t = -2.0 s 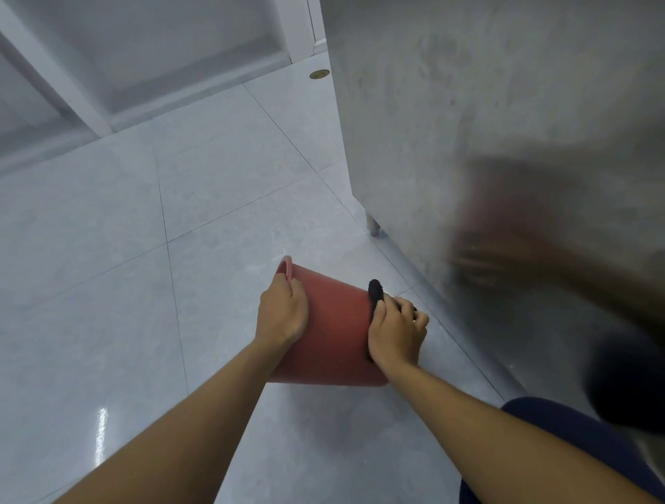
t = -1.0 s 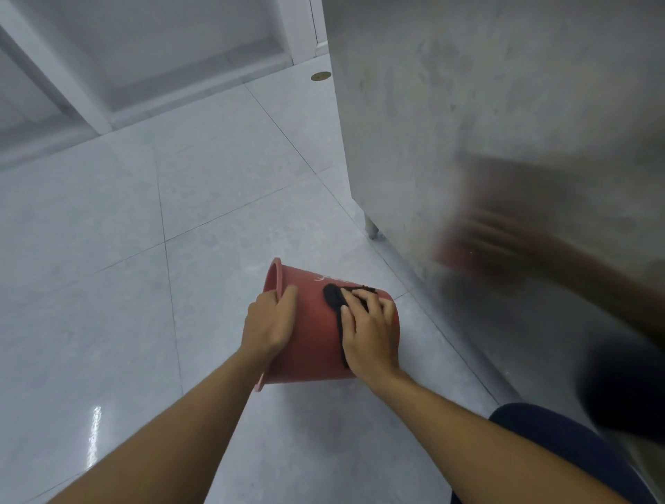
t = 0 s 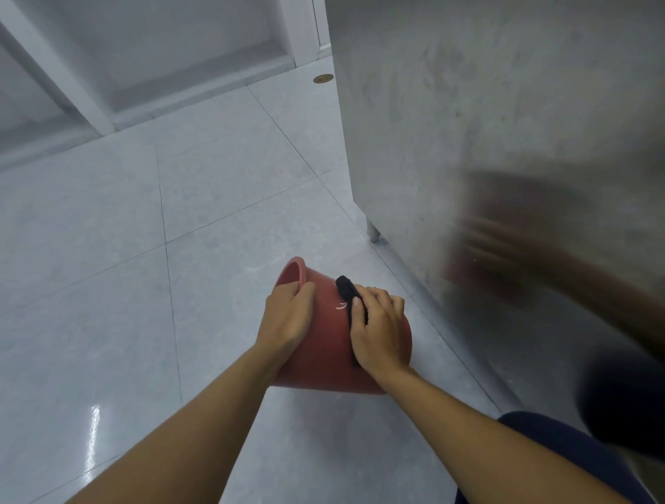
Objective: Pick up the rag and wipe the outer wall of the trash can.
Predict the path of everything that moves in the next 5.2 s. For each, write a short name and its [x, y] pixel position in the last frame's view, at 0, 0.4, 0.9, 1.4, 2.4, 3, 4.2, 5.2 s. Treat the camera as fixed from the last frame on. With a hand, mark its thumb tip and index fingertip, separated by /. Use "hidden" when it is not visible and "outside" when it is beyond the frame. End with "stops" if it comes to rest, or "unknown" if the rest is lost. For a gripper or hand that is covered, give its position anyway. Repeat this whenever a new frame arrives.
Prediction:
red plastic trash can: [335, 333] [327, 321] [317, 344] [328, 339] [328, 342] [326, 340] [328, 309] [339, 329]
black rag: [350, 297] [346, 305] [322, 319] [365, 314] [326, 299] [374, 315] [357, 301] [359, 301]
left hand: [307, 292]/[306, 310] [304, 301]/[310, 315] [279, 294]/[290, 312] [297, 305]/[305, 320] [311, 315]/[325, 332] [287, 305]/[294, 329] [311, 310]/[322, 305] [314, 309]/[313, 318]
right hand: [360, 299]/[353, 285] [355, 301]/[350, 287] [328, 324]/[322, 310] [377, 300]/[366, 305] [332, 298]/[323, 279] [388, 309]/[381, 306] [370, 293]/[363, 276] [369, 292]/[363, 277]

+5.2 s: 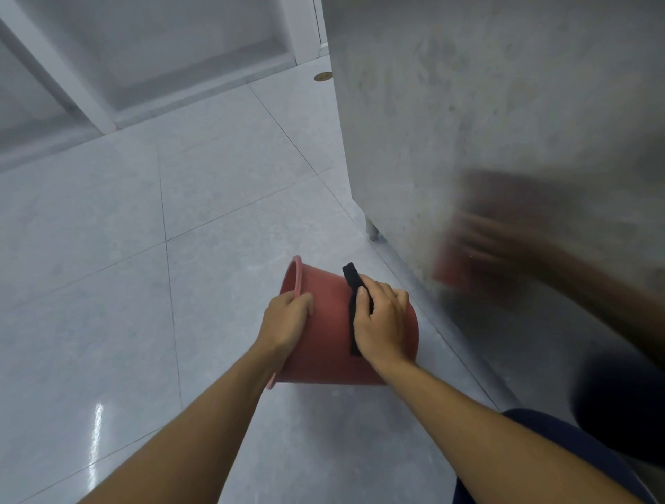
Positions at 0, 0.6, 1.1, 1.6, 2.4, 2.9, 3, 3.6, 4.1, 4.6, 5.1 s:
red plastic trash can: [335, 326] [328, 312] [328, 328] [335, 335] [334, 334] [334, 337] [332, 337] [323, 352] [323, 341] [325, 344] [327, 319]
black rag: [355, 298] [367, 300] [335, 300] [377, 294] [366, 297] [379, 306] [348, 293] [322, 311] [334, 301] [346, 308] [323, 315]
left hand: [310, 306]/[309, 314] [303, 293]/[311, 320] [304, 300]/[307, 308] [311, 311]/[320, 313] [312, 317]/[325, 316] [304, 307]/[316, 312] [312, 318]/[331, 316] [305, 287]/[325, 304] [290, 303]/[293, 322] [306, 311]/[309, 336] [291, 299]/[300, 308]
right hand: [366, 289]/[360, 274] [382, 284]/[379, 270] [345, 300]/[338, 283] [392, 300]/[386, 293] [380, 295]/[371, 287] [392, 306]/[388, 294] [359, 297]/[353, 283] [331, 315]/[322, 296] [346, 308]/[340, 291] [354, 305]/[344, 293] [327, 315]/[319, 296]

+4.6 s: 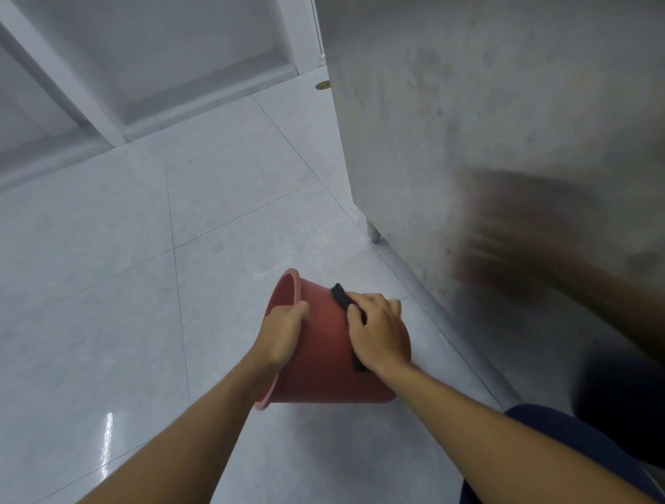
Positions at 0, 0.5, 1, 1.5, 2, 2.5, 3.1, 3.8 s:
red plastic trash can: [326, 343] [329, 319] [342, 326] [338, 337] [342, 333] [346, 329] [315, 302] [304, 304]
black rag: [347, 309] [324, 315] [381, 302] [368, 307] [375, 313] [374, 313] [390, 319] [395, 291]
left hand: [307, 311]/[311, 335] [294, 300]/[302, 308] [307, 326]/[306, 336] [295, 292]/[315, 314] [312, 318]/[312, 323] [326, 320]/[323, 326] [337, 302]/[326, 304] [342, 330]/[335, 325]
right hand: [355, 305]/[345, 294] [328, 315]/[321, 296] [391, 291]/[388, 284] [373, 293]/[368, 284] [384, 294]/[379, 289] [380, 289]/[374, 284] [408, 299]/[393, 303] [399, 278]/[395, 284]

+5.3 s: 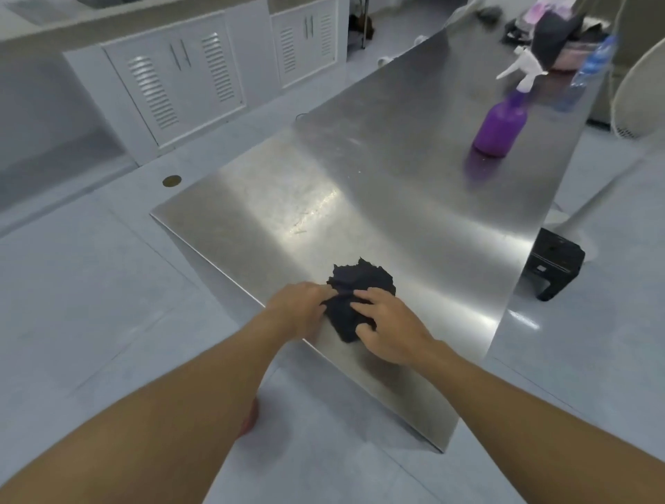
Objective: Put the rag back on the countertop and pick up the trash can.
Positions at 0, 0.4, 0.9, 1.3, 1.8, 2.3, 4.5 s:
red plastic trash can: [249, 418] [249, 418] [249, 418] [249, 418] [229, 410] [232, 413] [432, 495]
left hand: [320, 303]/[337, 299] [239, 302]/[244, 271] [129, 338]/[126, 305] [163, 366]/[159, 340] [194, 411]/[193, 391] [180, 429]/[185, 400] [407, 495]/[426, 458]
right hand: [366, 324]/[355, 309] [291, 300]/[294, 274] [163, 335]/[186, 298] [186, 365]/[199, 339] [233, 395]/[237, 375] [246, 399]/[242, 378] outside

